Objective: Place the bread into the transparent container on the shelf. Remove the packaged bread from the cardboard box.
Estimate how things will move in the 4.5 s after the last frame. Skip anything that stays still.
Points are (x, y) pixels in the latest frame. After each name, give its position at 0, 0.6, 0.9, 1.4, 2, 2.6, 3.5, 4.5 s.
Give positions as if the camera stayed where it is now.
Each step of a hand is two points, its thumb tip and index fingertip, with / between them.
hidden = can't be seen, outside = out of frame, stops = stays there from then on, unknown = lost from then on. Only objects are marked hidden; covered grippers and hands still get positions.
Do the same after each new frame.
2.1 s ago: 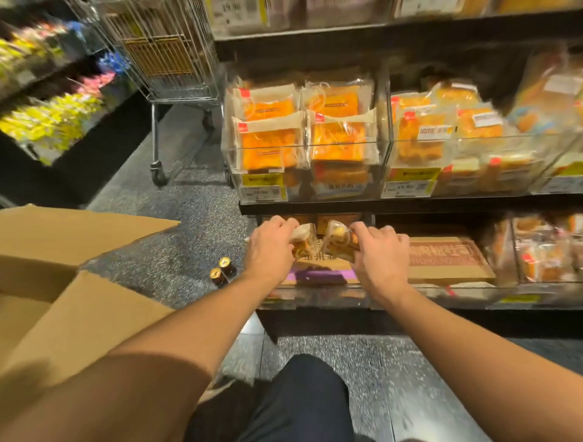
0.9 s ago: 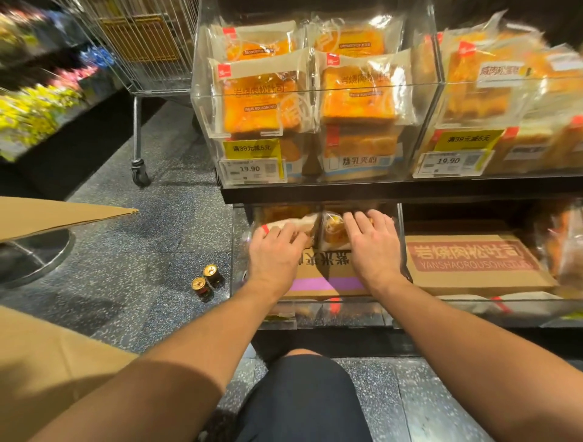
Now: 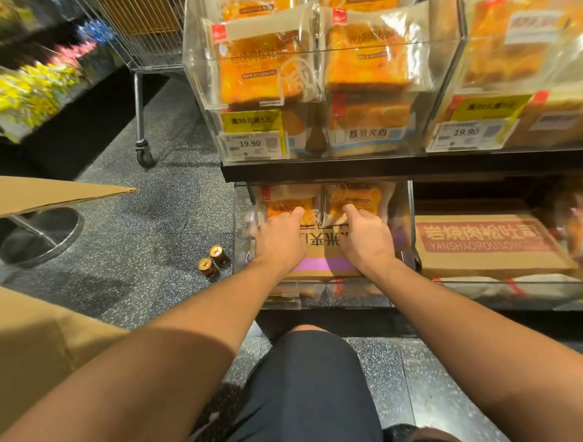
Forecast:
left hand: (298, 230)/(302, 214) (307, 231)/(302, 218) (302, 233)/(299, 218) (298, 239)/(293, 222) unknown
right hand: (346, 235)/(343, 211) (331, 240)/(339, 210) (339, 245)/(343, 219) (354, 239)/(358, 208) unknown

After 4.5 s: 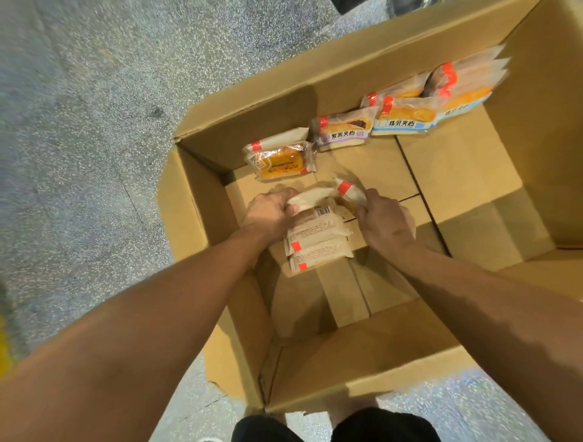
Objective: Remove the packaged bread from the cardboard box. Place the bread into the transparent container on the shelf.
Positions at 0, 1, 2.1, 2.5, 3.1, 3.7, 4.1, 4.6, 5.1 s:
orange toast packet: (310, 198) outside outside outside outside outside outside stops
orange toast packet: (353, 195) outside outside outside outside outside outside outside outside
left hand: (296, 203)/(300, 190) outside outside outside outside outside outside outside outside
right hand: (362, 202)/(366, 198) outside outside outside outside outside outside outside outside

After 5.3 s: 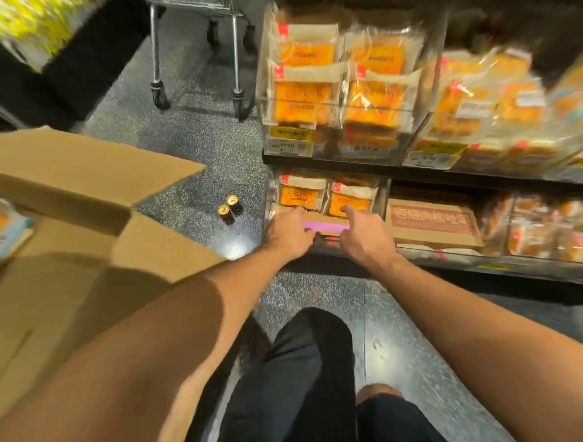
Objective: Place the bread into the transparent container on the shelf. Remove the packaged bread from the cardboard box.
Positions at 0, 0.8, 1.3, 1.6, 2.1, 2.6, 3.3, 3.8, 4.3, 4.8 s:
orange toast packet: hidden outside outside outside outside outside outside outside (298, 270) (310, 196)
orange toast packet: hidden outside outside outside outside outside outside outside (388, 279) (344, 202)
left hand: (312, 228)/(306, 210) outside outside outside outside outside outside outside (264, 282)/(275, 237) (292, 198)/(300, 181)
right hand: (349, 231)/(346, 211) outside outside outside outside outside outside outside (431, 305)/(426, 283) (353, 208)/(352, 195)

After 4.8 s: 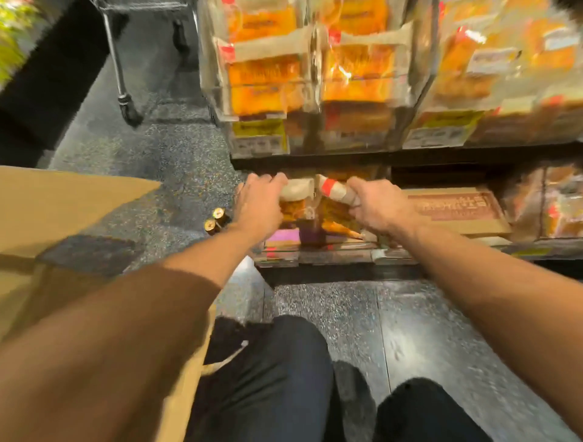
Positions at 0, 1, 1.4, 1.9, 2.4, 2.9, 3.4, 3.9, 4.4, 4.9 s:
orange toast packet: (338, 202) (339, 196) (335, 201) (339, 201) (338, 202) (350, 200) stops
left hand: (273, 207)/(281, 185) (289, 220)/(288, 189) (291, 220)/(288, 188) (297, 224)/(294, 216) (301, 225)/(298, 220) (270, 268)/(260, 242) unknown
right hand: (350, 209)/(346, 194) (357, 209)/(352, 184) (348, 215)/(347, 186) (350, 221)/(346, 191) (346, 226)/(345, 196) (329, 259)/(328, 208) unknown

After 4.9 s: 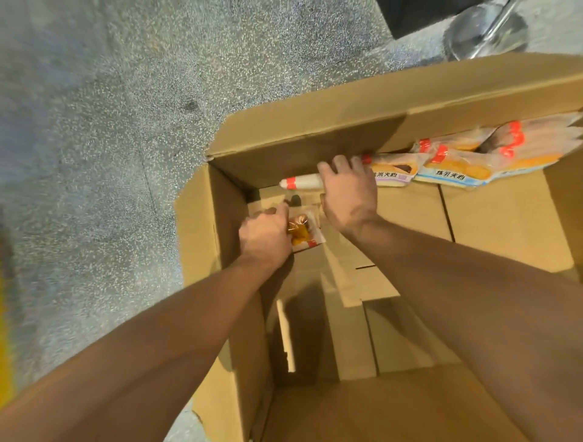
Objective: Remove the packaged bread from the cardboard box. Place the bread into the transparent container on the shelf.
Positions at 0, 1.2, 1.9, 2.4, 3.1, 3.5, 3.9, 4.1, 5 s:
orange toast packet: (301, 231) outside outside outside outside outside stops
orange toast packet: (305, 182) outside outside outside outside outside outside stops
blue-label bread packet: (458, 169) (458, 169) (458, 169) (458, 169) (458, 169) (458, 169) (458, 169) (458, 169) (444, 166)
left hand: (290, 231)/(283, 211) outside outside outside outside outside outside (572, 383)/(566, 326) (384, 186)/(384, 158)
right hand: (330, 192)/(325, 169) outside outside outside outside outside outside outside (478, 186)/(470, 159)

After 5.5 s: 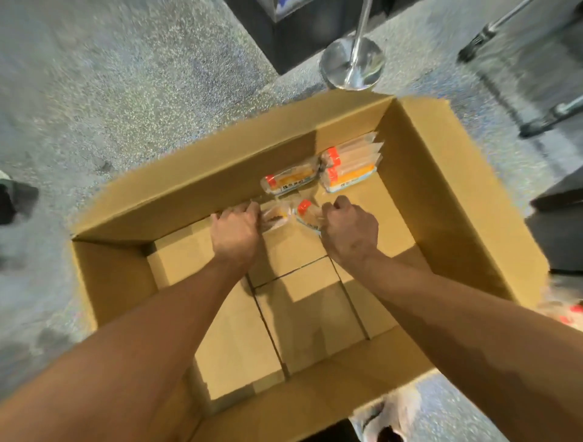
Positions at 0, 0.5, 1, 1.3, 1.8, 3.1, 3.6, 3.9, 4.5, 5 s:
purple-label bread packet: (274, 216) (513, 292) hidden hidden hidden hidden hidden hidden hidden hidden
blue-label bread packet: (310, 214) outside hidden hidden hidden hidden hidden hidden hidden hidden
left hand: (253, 224)/(256, 214) (484, 290)/(486, 278) unknown
right hand: (334, 224)/(329, 211) outside unknown

